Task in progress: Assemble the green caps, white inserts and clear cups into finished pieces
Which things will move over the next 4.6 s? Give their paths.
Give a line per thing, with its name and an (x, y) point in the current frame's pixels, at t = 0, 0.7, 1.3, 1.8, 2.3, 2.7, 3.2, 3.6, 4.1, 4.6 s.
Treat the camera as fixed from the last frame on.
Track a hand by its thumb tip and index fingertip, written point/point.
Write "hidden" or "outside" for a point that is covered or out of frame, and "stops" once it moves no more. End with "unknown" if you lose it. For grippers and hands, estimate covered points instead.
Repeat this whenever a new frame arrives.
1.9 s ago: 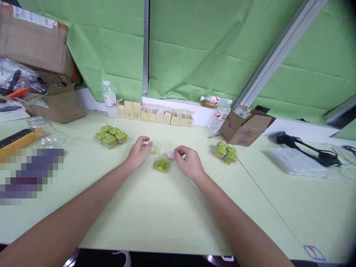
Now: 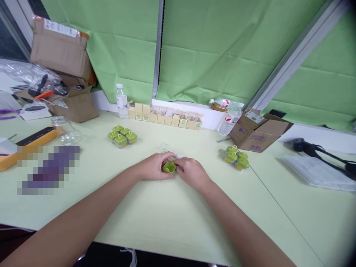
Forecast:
left hand: (172, 177)/(178, 159) (172, 174)/(176, 164) (171, 169)/(175, 160) (172, 169)/(175, 160) (172, 169)/(175, 163) (172, 169)/(175, 164) (173, 170)/(177, 163) (173, 170)/(177, 163) (171, 171)/(178, 164) (172, 171)/(176, 166)
right hand: (179, 166)/(172, 166) (181, 159)/(179, 162) (182, 155)/(177, 154) (179, 157)/(177, 158) (176, 161)/(173, 160) (175, 161)/(173, 163) (177, 161)/(174, 164) (177, 164)/(175, 167) (176, 165)/(173, 167) (175, 164)/(172, 169)

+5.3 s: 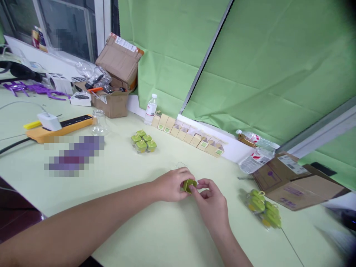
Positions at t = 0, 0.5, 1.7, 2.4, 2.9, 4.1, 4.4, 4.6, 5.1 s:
green cap with loop: (190, 185) (193, 187) (189, 190) (188, 190) (189, 189) (192, 185) (188, 176) stops
left hand: (188, 193)/(196, 186) (192, 195)/(200, 186) (185, 185)/(187, 184) (184, 185)/(187, 185) (185, 185)/(186, 184) (192, 179)/(187, 181) (186, 171)/(185, 173) stops
right hand: (192, 186)/(197, 185) (193, 185)/(189, 182) (190, 188)/(188, 184) (190, 191)/(188, 186) (190, 189)/(187, 184) (190, 185)/(188, 180) (196, 186)/(200, 173) (194, 189)/(194, 178) (195, 182)/(198, 180)

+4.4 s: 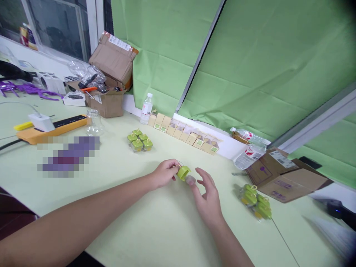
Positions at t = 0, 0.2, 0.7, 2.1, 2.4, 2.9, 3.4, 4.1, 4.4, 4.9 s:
left hand: (181, 168)/(181, 171) (179, 167)/(179, 170) (180, 168)/(180, 170) (181, 168)/(180, 171) (183, 170)/(182, 168) (190, 175)/(189, 170) (190, 174)/(188, 169) (188, 178)/(185, 172) stops
right hand: (192, 182)/(195, 170) (190, 185)/(190, 175) (190, 178)/(193, 176) (186, 179)/(188, 175) (186, 180)/(186, 176) (186, 182)/(185, 174) (189, 181)/(191, 174) (187, 184)/(186, 177) stops

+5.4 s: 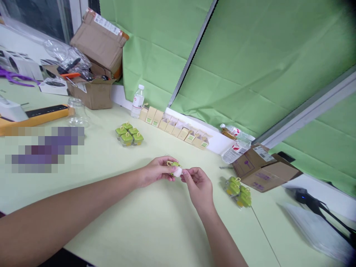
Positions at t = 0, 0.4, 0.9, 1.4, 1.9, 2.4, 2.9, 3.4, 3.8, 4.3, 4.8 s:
green cap with loop: (175, 165) (176, 166) (178, 173) (172, 176) (179, 174) (181, 172) (182, 172) (182, 172) (175, 177) (172, 180) (175, 180)
white insert: (177, 171) (178, 172) (172, 178) (173, 176) (173, 175) (177, 173) (178, 174) (177, 173) hidden hidden hidden
clear plastic cup: (168, 158) (168, 158) (168, 158) (168, 158) (168, 158) (168, 158) (168, 158) (172, 176) (171, 182) stops
left hand: (178, 169)/(178, 164) (178, 168)/(179, 167) (179, 169)/(181, 174) (180, 188)/(178, 176) (180, 184)/(179, 172) (181, 178)/(176, 174) (171, 160)/(170, 151) (172, 186)/(173, 170) (174, 192)/(178, 175) (173, 192)/(179, 176) (173, 190)/(180, 173)
right hand: (184, 171)/(186, 174) (178, 175)/(182, 169) (177, 178)/(176, 172) (177, 174)/(174, 173) (184, 171)/(181, 171) (189, 172)/(186, 171) (190, 170)/(187, 169) (190, 171)/(187, 169) (183, 174)/(178, 171) (179, 177)/(173, 174) (174, 181)/(172, 173)

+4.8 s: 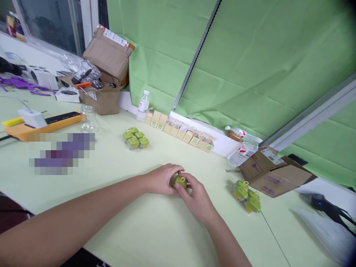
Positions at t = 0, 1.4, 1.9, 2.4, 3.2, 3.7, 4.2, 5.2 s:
green cap with loop: (181, 182) (225, 188) hidden hidden (253, 210) stops
clear plastic cup: (178, 187) (222, 194) hidden hidden (247, 214) stops
green cap with loop: (144, 141) (144, 141) (144, 141) (144, 141) (145, 141) (149, 146) (166, 159) (172, 160)
clear plastic cup: (144, 146) (144, 146) (144, 146) (144, 146) (147, 149) (149, 151) (165, 163) (187, 173)
right hand: (180, 184)/(177, 176) (223, 193)/(221, 190) unknown

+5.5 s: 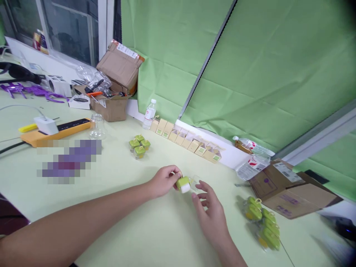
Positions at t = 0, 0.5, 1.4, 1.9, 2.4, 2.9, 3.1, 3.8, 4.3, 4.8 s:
green cap with loop: (184, 182) (188, 193) (182, 198) (182, 193) (180, 184) (179, 186) (179, 185) (181, 196) (183, 198) (185, 198)
white insert: (186, 188) (189, 199) (188, 205) (190, 210) (195, 197) (191, 195) (190, 194) hidden hidden hidden
left hand: (185, 174)/(181, 178) (187, 199)/(197, 189) (180, 202)/(198, 199) (178, 196)/(191, 194) (179, 188)/(187, 185) (183, 184)/(187, 185) (182, 185)/(188, 183) (182, 196)/(195, 180) (185, 200)/(195, 183) (187, 198)/(189, 188)
right hand: (194, 194)/(198, 183) (187, 196)/(187, 188) (185, 201)/(181, 193) (191, 210)/(180, 189) (189, 198)/(190, 193) (191, 197)/(194, 190) (191, 198)/(192, 190) (183, 202)/(181, 191) (182, 204)/(182, 193) (182, 204)/(184, 190)

